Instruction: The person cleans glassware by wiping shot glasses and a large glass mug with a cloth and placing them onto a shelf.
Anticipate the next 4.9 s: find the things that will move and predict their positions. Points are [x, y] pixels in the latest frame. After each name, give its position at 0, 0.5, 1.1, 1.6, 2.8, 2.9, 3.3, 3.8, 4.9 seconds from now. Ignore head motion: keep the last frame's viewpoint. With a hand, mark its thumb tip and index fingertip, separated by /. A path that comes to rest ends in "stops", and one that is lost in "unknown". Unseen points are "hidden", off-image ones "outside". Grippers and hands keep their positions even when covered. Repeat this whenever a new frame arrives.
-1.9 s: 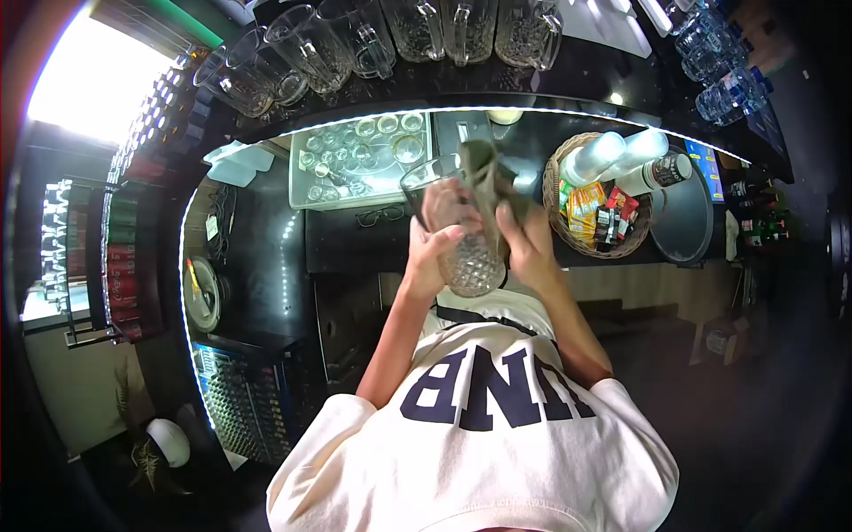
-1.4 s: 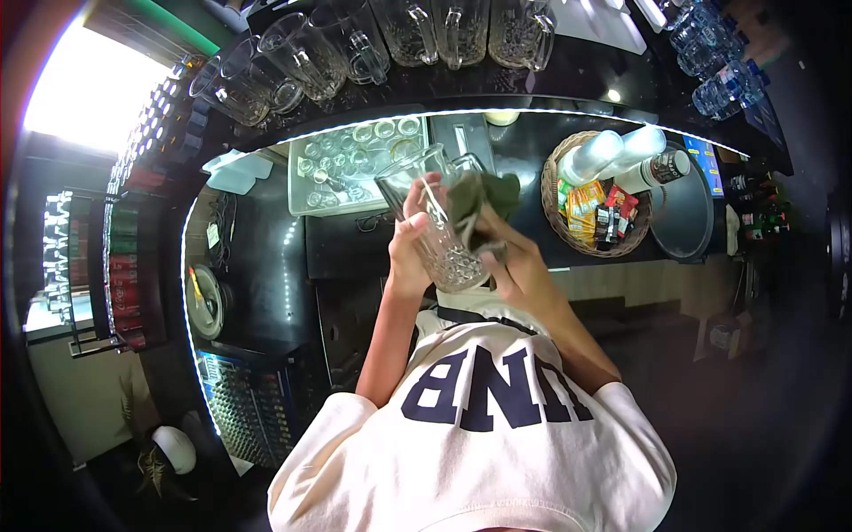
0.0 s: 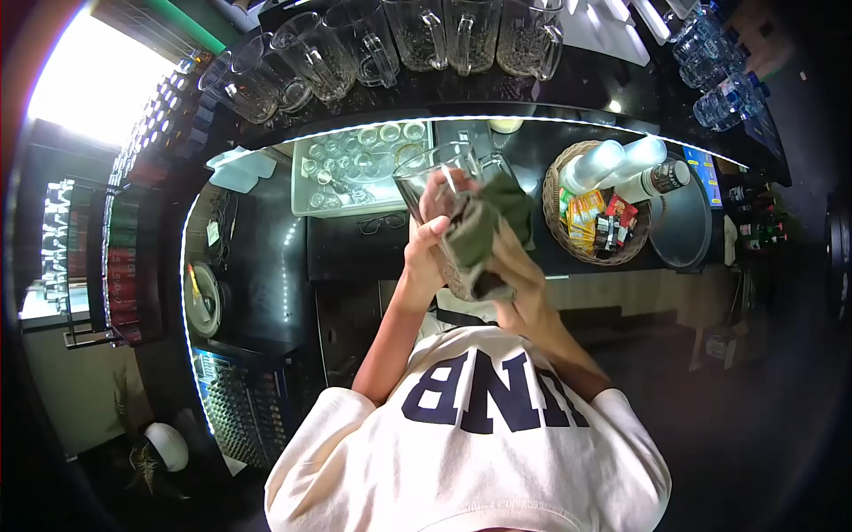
large clear glass mug: [446, 206] [422, 197] [399, 197] [401, 224] [438, 213] [441, 208] [462, 216] [443, 223] [415, 219]
olive green cloth: [487, 233] [453, 242] [438, 244] [416, 213] [497, 254] [517, 266] [495, 182] [477, 210] [427, 201]
left hand: [442, 220]/[459, 174] [365, 225]/[438, 182] [335, 202]/[423, 174] [327, 204]/[408, 169] [395, 194]/[446, 176] [385, 192]/[441, 169] [402, 192]/[462, 182] [398, 188]/[456, 185] [371, 203]/[425, 187]
right hand: [482, 283]/[477, 253] [466, 300]/[444, 267] [454, 303]/[424, 289] [431, 250]/[408, 218] [524, 284]/[503, 268] [557, 255]/[537, 236] [513, 206]/[486, 197] [491, 253]/[475, 237] [444, 244]/[431, 233]

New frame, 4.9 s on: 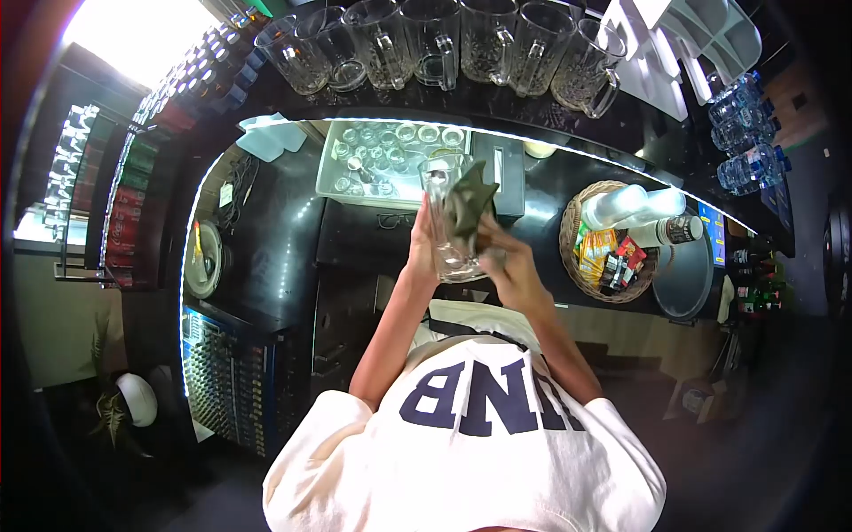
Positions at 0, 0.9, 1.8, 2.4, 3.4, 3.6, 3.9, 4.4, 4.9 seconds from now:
large clear glass mug: [450, 223] [369, 221] [332, 241] [361, 223] [383, 251] [388, 263] [343, 281] [307, 294] [257, 314]
olive green cloth: [470, 209] [388, 256] [358, 249] [383, 263] [419, 242] [398, 222] [403, 282] [325, 271] [253, 311]
left hand: [410, 199]/[466, 195] [338, 209]/[395, 196] [300, 230]/[332, 216] [326, 220]/[378, 202] [335, 242]/[395, 200] [340, 263]/[384, 227] [297, 285]/[347, 227] [263, 295]/[301, 246] [228, 313]/[250, 276]
right hand: [478, 253]/[466, 239] [412, 290]/[398, 273] [380, 272]/[368, 268] [427, 304]/[392, 295] [439, 270]/[423, 246] [413, 244]/[397, 239] [417, 302]/[402, 296] [331, 289]/[327, 294] [270, 337]/[263, 328]

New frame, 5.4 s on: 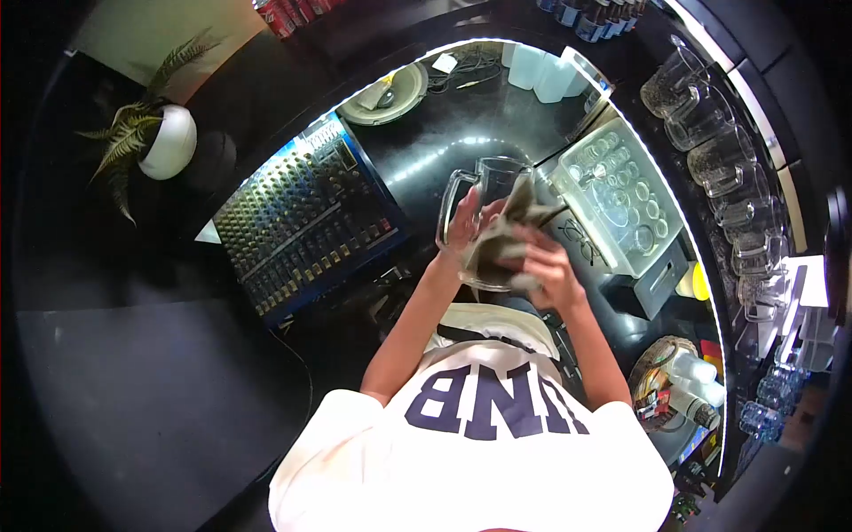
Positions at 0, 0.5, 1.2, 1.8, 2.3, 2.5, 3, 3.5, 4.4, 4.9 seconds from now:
large clear glass mug: [493, 213] [487, 178] [503, 147] [514, 127] [486, 60] [470, 38] [437, 13] outside outside outside
olive green cloth: [510, 237] [494, 237] [520, 197] [592, 189] [544, 95] [517, 71] [484, 27] outside outside outside
left hand: [463, 193]/[508, 198] [446, 164]/[503, 169] [470, 137]/[515, 131] [472, 112]/[515, 106] [455, 32]/[489, 46] [440, 16]/[472, 26] outside/[443, 3] outside outside outside
right hand: [524, 275]/[504, 259] [518, 279]/[492, 265] [534, 234]/[517, 224] [611, 154]/[589, 136] [526, 108]/[520, 50] [492, 81]/[480, 28] [439, 35]/outside outside outside outside

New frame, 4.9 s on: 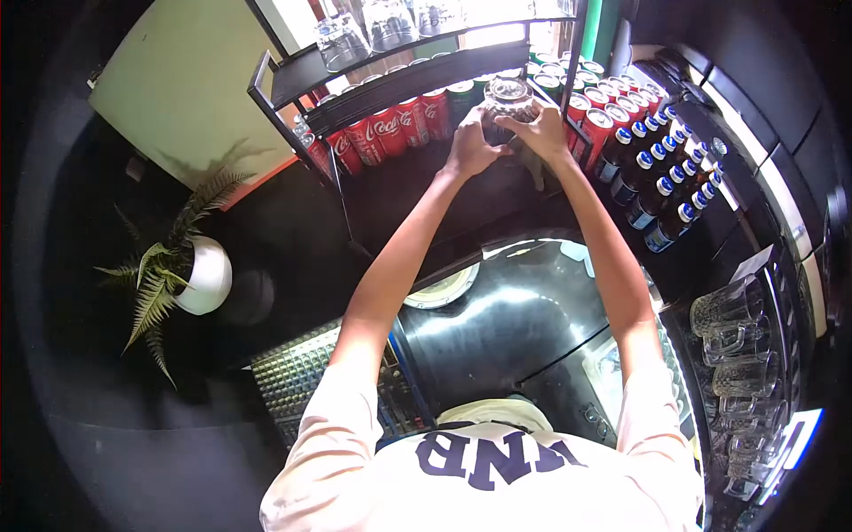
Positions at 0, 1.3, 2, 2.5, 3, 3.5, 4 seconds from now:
olive green cloth: [530, 162] [560, 342] [537, 356] [559, 321] [588, 259] [581, 228] [578, 226]
left hand: [511, 148]/[490, 106] [518, 161]/[487, 122] [524, 332]/[527, 316] [477, 260]/[472, 235] [410, 273]/[409, 267] [368, 257]/[357, 243] [363, 252]/[358, 244]
right hand: [498, 119]/[513, 101] [565, 301]/[564, 289] [551, 355]/[553, 325] [552, 288]/[548, 267] [592, 203]/[608, 182] [579, 169]/[587, 158] [576, 172]/[583, 161]

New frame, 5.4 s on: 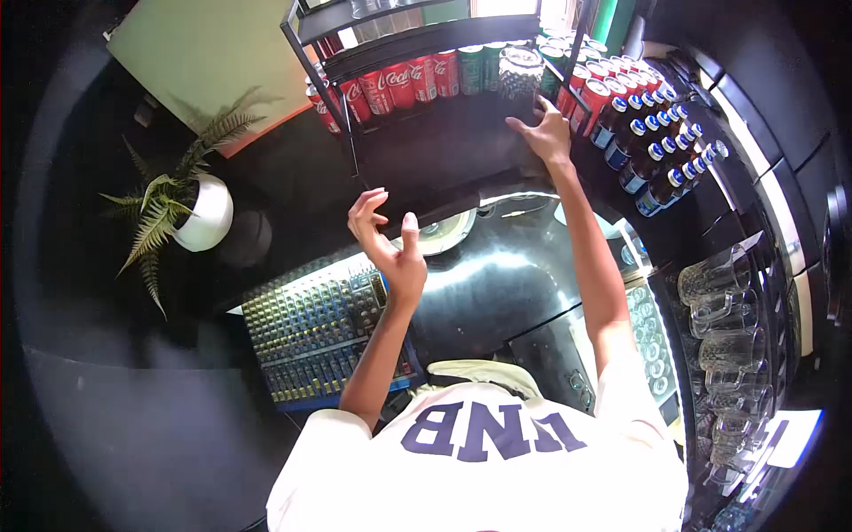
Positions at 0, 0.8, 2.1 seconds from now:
olive green cloth: [537, 162] [532, 151] [507, 337]
left hand: [408, 217]/[385, 196] [396, 248]/[388, 232] [511, 335]/[512, 316]
right hand: [511, 118]/[542, 96] [512, 110]/[538, 90] [515, 298]/[527, 282]

